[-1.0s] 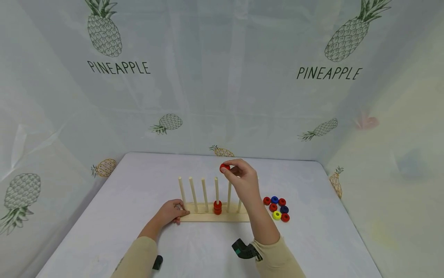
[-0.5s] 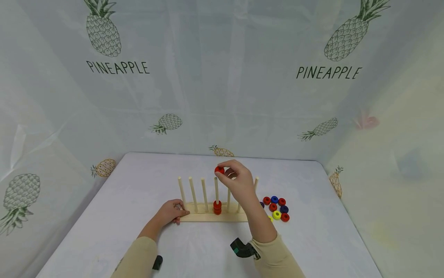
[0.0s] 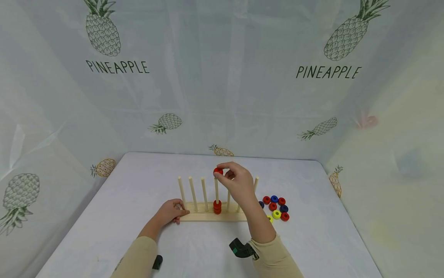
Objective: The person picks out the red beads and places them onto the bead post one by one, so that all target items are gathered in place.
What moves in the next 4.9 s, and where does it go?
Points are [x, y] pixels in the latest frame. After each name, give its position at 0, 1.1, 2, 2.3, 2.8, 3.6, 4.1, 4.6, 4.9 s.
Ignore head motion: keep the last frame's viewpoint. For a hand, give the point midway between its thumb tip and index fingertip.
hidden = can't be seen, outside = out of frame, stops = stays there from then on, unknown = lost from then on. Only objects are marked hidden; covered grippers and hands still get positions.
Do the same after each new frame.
red bead: [218, 171] [216, 175] [217, 177] [217, 178] [216, 179] [216, 179] [216, 180] [217, 200] [217, 200]
right hand: [216, 173] [214, 177] [214, 179] [214, 179] [214, 181] [213, 183] [214, 183] [214, 181] [220, 175]

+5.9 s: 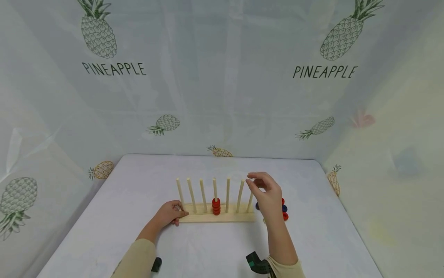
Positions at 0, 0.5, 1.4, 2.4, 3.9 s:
right hand: [249, 181] [263, 185] [269, 195] [269, 203] [272, 208]

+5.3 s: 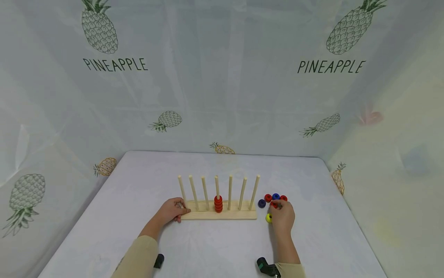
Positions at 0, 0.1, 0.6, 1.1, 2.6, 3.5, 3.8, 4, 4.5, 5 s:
red bead: [275, 205] [275, 205] [275, 204] [273, 202] [270, 193] [257, 195] [251, 192] [248, 190] [241, 184] [233, 179]
right hand: [275, 208] [275, 208] [276, 207] [276, 206] [272, 194] [259, 194] [253, 193] [249, 191] [241, 185] [230, 180]

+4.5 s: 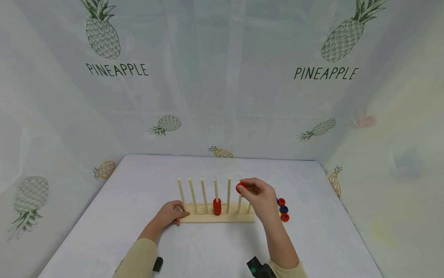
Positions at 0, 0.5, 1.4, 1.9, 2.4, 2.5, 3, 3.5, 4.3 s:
red bead: [241, 187] [233, 182] [222, 176] [218, 174] [218, 174] [218, 174] [217, 175] stops
right hand: [240, 187] [230, 182] [218, 178] [216, 177] [216, 176] [216, 176] [214, 178] stops

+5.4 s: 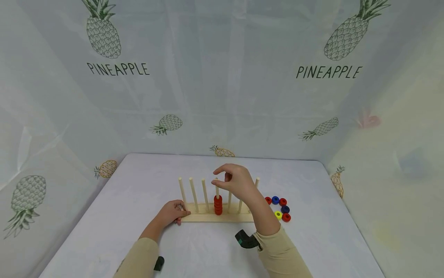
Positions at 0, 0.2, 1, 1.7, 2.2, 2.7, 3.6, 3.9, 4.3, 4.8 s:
right hand: [214, 181] [213, 181] [231, 176] [259, 181] [262, 181] [265, 190] [264, 211] stops

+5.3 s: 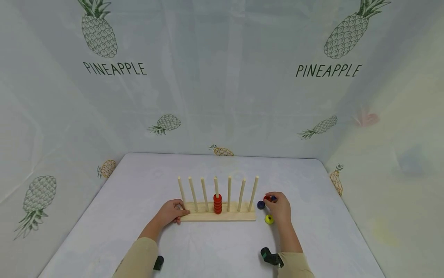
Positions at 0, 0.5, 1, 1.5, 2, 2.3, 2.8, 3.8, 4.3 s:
red bead: [268, 198] [267, 198] [267, 200] [267, 199] [267, 198] [268, 194] [268, 185] [266, 175] [259, 172]
right hand: [269, 200] [269, 201] [269, 202] [269, 202] [269, 200] [270, 196] [270, 187] [268, 177] [261, 174]

